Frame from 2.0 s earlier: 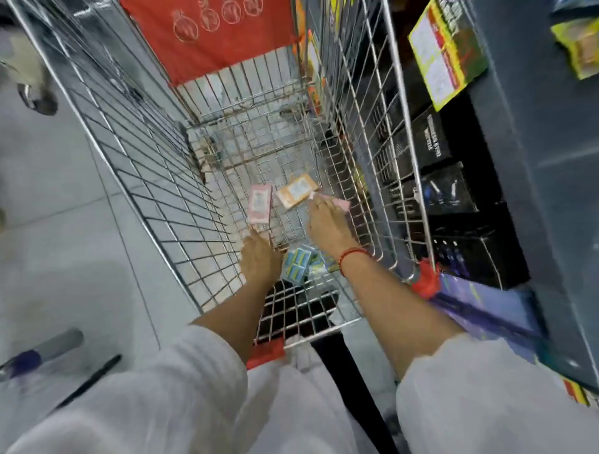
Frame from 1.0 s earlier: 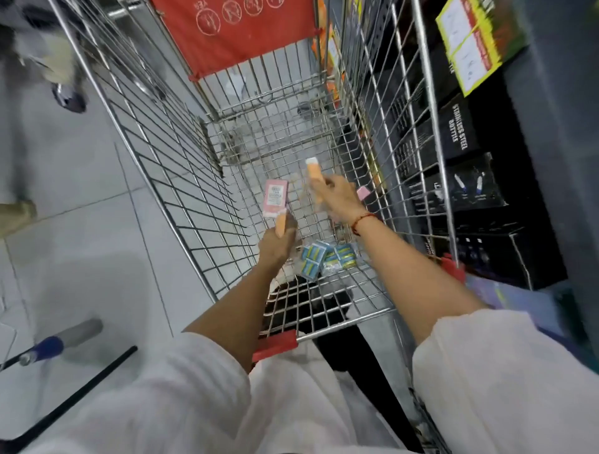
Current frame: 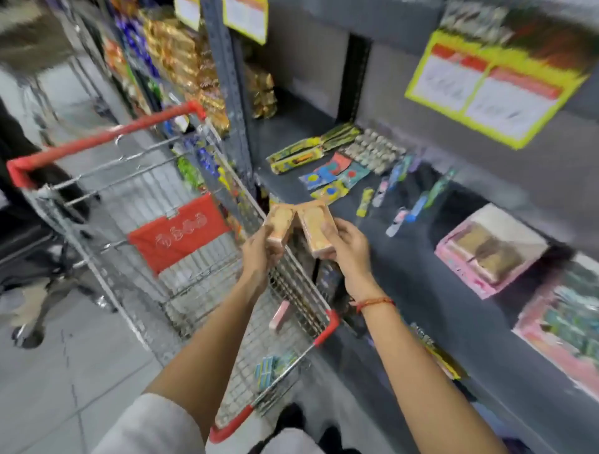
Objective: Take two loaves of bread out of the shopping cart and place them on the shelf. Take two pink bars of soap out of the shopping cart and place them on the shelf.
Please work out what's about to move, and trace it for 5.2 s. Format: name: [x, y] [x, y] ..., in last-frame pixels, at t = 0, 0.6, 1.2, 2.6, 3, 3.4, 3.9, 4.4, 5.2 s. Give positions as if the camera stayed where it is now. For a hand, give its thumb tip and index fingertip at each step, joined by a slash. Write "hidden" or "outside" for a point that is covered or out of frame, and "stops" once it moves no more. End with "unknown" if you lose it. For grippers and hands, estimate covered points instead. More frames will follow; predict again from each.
orange bread-like packet: [279, 225] [467, 220] [475, 240] stops
orange bread-like packet: [316, 227] [508, 242] [512, 250] hidden hidden hidden hidden hidden hidden
pink soap bar: [228, 340] [228, 340] [228, 340] [228, 340] [228, 338] [228, 336] [234, 335] [217, 347] [227, 342]
pink soap bar: [279, 315] [279, 315] [279, 315] [279, 315] [279, 315] [282, 309] [259, 321] [262, 332] [279, 321]
left hand: [270, 228]/[277, 234] [470, 214]/[463, 224] [468, 233]/[458, 232] [236, 274]/[231, 263] [227, 309]/[218, 311] [236, 336]/[210, 341] [243, 333]/[234, 343] [231, 339]/[205, 357] [238, 344]/[228, 355]
right hand: [322, 224]/[323, 222] [510, 244]/[524, 242] [489, 262]/[525, 237] [266, 295]/[266, 285] [269, 319]/[273, 325] [270, 316]/[287, 309] [261, 332]/[269, 315] [258, 348]/[273, 327] [265, 333]/[289, 324]

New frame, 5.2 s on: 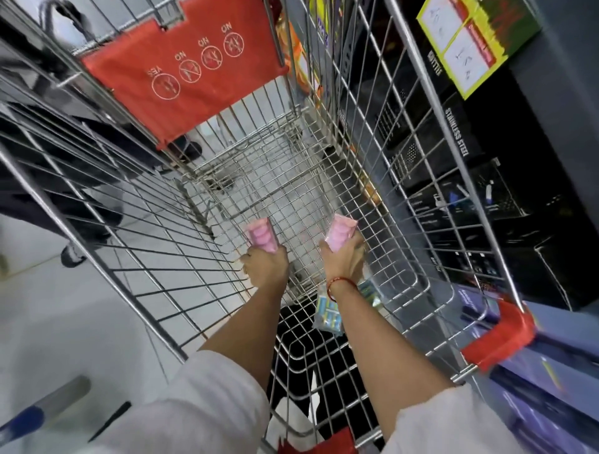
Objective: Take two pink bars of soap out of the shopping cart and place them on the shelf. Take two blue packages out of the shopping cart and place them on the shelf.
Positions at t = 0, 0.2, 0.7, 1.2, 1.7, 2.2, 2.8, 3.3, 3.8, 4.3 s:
pink soap bar: [262, 235] [265, 231] [277, 196] [374, 136] hidden outside outside outside outside outside
pink soap bar: [340, 232] [335, 232] [342, 203] [515, 160] hidden outside outside outside outside outside
left hand: [277, 248]/[262, 254] [282, 245]/[265, 250] [305, 211]/[281, 215] [402, 189]/[339, 152] unknown
right hand: [317, 242]/[352, 237] [313, 248]/[345, 238] [328, 217]/[347, 213] [495, 220]/[563, 177] unknown

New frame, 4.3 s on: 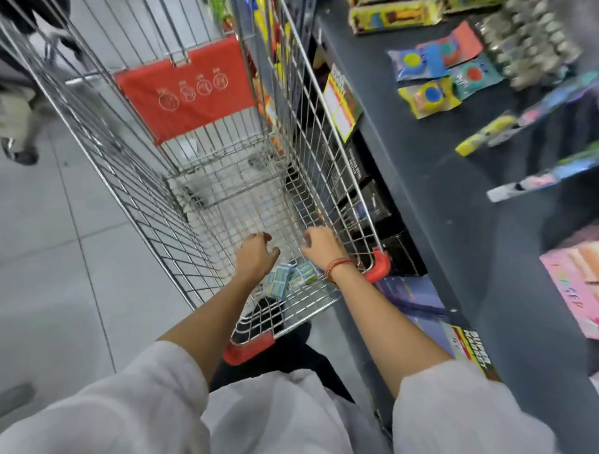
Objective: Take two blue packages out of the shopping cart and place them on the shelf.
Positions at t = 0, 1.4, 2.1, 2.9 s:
blue and yellow package: [278, 281] [283, 222] [576, 253] outside
blue and yellow package: [303, 273] [322, 218] outside outside
left hand: [279, 248]/[269, 239] [282, 226]/[276, 230] [537, 240]/[552, 259] outside
right hand: [303, 244]/[306, 242] [323, 223]/[336, 218] outside outside

